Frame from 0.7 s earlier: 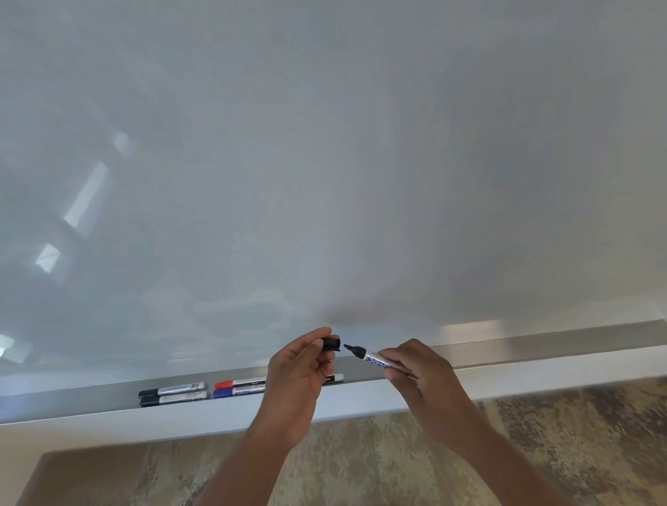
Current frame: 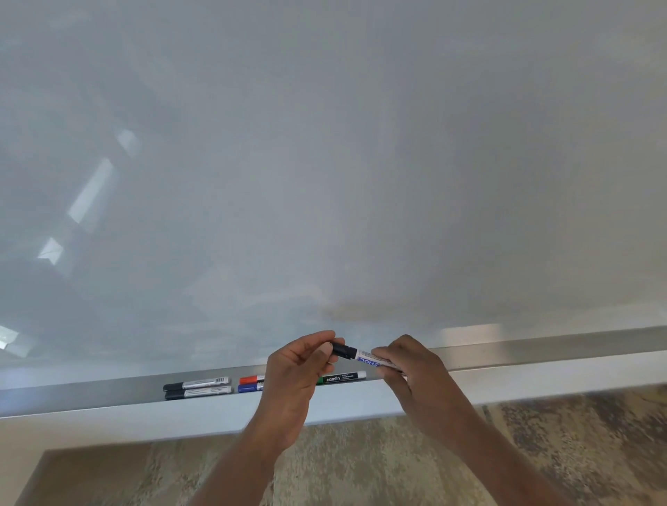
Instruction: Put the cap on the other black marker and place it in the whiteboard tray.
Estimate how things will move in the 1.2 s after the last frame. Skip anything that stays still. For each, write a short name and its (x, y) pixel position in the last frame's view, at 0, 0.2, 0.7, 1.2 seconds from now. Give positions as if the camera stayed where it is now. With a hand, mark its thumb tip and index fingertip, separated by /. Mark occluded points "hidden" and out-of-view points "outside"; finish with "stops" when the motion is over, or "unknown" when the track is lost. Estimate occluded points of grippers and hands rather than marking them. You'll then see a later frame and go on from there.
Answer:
black marker with white barrel: (371, 359) (362, 360) (338, 353) (334, 354)
black marker cap: (342, 349) (334, 354) (315, 352) (315, 356)
left hand: (324, 346)/(333, 334) (319, 354)/(326, 344) (299, 356)/(305, 348) (304, 354)/(307, 348)
right hand: (382, 364)/(369, 356) (373, 366)/(362, 355) (353, 359)/(337, 347) (353, 357)/(341, 356)

